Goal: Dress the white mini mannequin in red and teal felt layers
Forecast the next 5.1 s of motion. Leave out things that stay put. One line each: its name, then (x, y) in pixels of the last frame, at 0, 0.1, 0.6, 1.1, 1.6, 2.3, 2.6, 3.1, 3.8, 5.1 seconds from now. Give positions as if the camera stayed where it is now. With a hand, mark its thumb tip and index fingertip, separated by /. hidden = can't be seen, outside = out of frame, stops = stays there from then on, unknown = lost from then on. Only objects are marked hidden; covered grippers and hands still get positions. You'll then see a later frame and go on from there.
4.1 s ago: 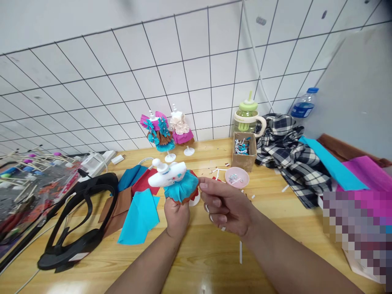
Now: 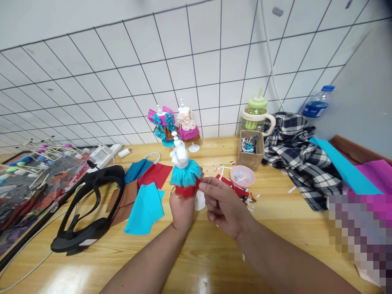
white mini mannequin with red and teal skirt: (186, 176) (186, 168) (205, 192) stops
light teal felt sheet: (145, 208) (145, 208) (145, 208) (154, 211) (126, 197) (131, 195) stops
thin white tape roll: hidden hidden hidden (180, 194) (180, 194) (180, 193) (181, 192) (176, 190) (200, 223) (207, 236)
left hand: (196, 185)/(195, 187) (195, 182)/(197, 187) (190, 198)/(192, 200) (162, 199)/(158, 190) (119, 200)/(115, 200) (172, 187)/(174, 184) (173, 188)/(172, 187) (170, 203)/(168, 195) (201, 245)/(204, 242) (195, 244)/(202, 257)
right hand: (200, 185)/(203, 186) (208, 183)/(213, 186) (243, 190)/(247, 193) (240, 190)/(243, 192) (238, 191)/(241, 193) (237, 193)/(240, 195) (239, 192)/(241, 194) (216, 215)/(214, 202) (209, 227)/(199, 206) (218, 222)/(214, 234)

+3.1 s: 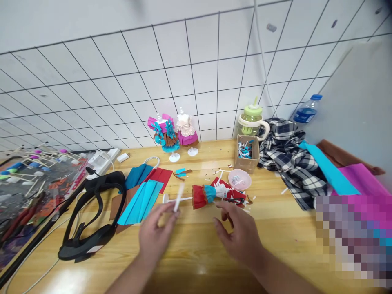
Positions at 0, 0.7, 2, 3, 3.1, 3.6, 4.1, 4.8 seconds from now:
thin white tape roll: (179, 197) (202, 227) (210, 238) (203, 238) (203, 244) (209, 240) (214, 237) (208, 239)
left hand: (174, 210)/(171, 201) (205, 247)/(207, 244) (200, 247)/(206, 258) (203, 247)/(209, 254) (200, 246)/(206, 254) (203, 245)/(206, 255) (205, 252)/(217, 257) (203, 244)/(212, 253)
right hand: (218, 219)/(216, 207) (211, 230)/(202, 212) (219, 226)/(216, 236) (202, 237)/(206, 247) (203, 235)/(207, 247) (213, 218)/(215, 234) (222, 208)/(222, 221) (217, 219)/(214, 229)

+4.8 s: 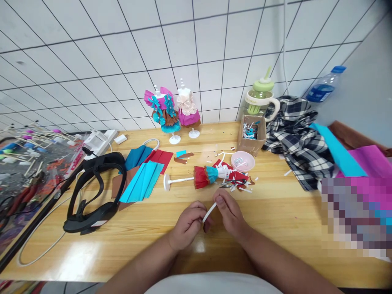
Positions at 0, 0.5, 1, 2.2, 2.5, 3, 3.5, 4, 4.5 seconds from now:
thin white tape roll: (209, 215) (213, 205) (197, 198) (197, 196) (198, 197) (197, 199) stops
left hand: (204, 219)/(213, 227) (206, 222)/(216, 220) (205, 214)/(212, 205) (206, 212)/(208, 210) (205, 209)/(206, 214) (206, 209)/(206, 213) (203, 208)/(204, 212) (203, 208)/(202, 215) (200, 207)/(200, 216)
right hand: (219, 196)/(215, 206) (223, 187)/(218, 195) (207, 208)/(207, 201) (208, 201)/(208, 204) (206, 204)/(207, 198) (207, 204)/(208, 203) (208, 203)/(205, 197) (208, 202)/(208, 203) (206, 204)/(203, 204)

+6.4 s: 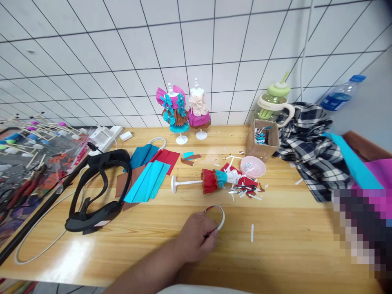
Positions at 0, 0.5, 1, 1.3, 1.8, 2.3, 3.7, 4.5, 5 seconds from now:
thin white tape roll: (214, 219) (214, 220) (150, 179) (155, 181) stops
small brown felt strip: hidden hidden hidden (204, 196) (215, 206) (216, 203) (208, 204) (214, 208) (213, 206)
left hand: (216, 232)/(209, 241) (218, 232)/(212, 242) (160, 185)/(159, 183) (200, 196)/(205, 199) (216, 210)/(217, 211) (214, 206)/(219, 207) (207, 204)/(212, 207) (212, 208)/(215, 211) (212, 206)/(214, 209)

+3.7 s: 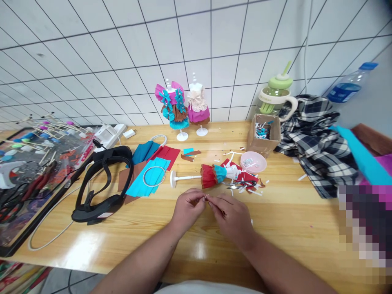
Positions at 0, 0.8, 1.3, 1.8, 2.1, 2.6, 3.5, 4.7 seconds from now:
right hand: (213, 203)/(205, 197) (214, 200)/(212, 203) (215, 201)/(209, 199) (214, 202)/(212, 204) (213, 203)/(211, 201) (211, 201)/(213, 205) (213, 202)/(209, 199) (253, 185)/(245, 173)

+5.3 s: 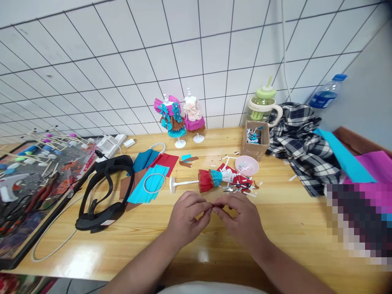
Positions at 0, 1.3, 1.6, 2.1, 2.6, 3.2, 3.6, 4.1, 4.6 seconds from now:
white mini mannequin with red and teal skirt: (208, 180) (203, 190) (201, 191) (201, 191) (202, 189) stops
left hand: (208, 208)/(214, 207) (180, 192)/(187, 189) (199, 207)/(197, 195) (204, 205)/(203, 201) (203, 201)/(204, 199) (204, 201)/(205, 202) (203, 201)/(204, 203) (204, 201)/(205, 201) (201, 200)/(203, 199)
right hand: (215, 207)/(214, 206) (227, 193)/(230, 169) (225, 194)/(230, 172) (220, 202)/(215, 194) (213, 203)/(206, 198) (212, 202)/(207, 198) (212, 201)/(207, 199) (211, 199)/(208, 199) (211, 198)/(210, 198)

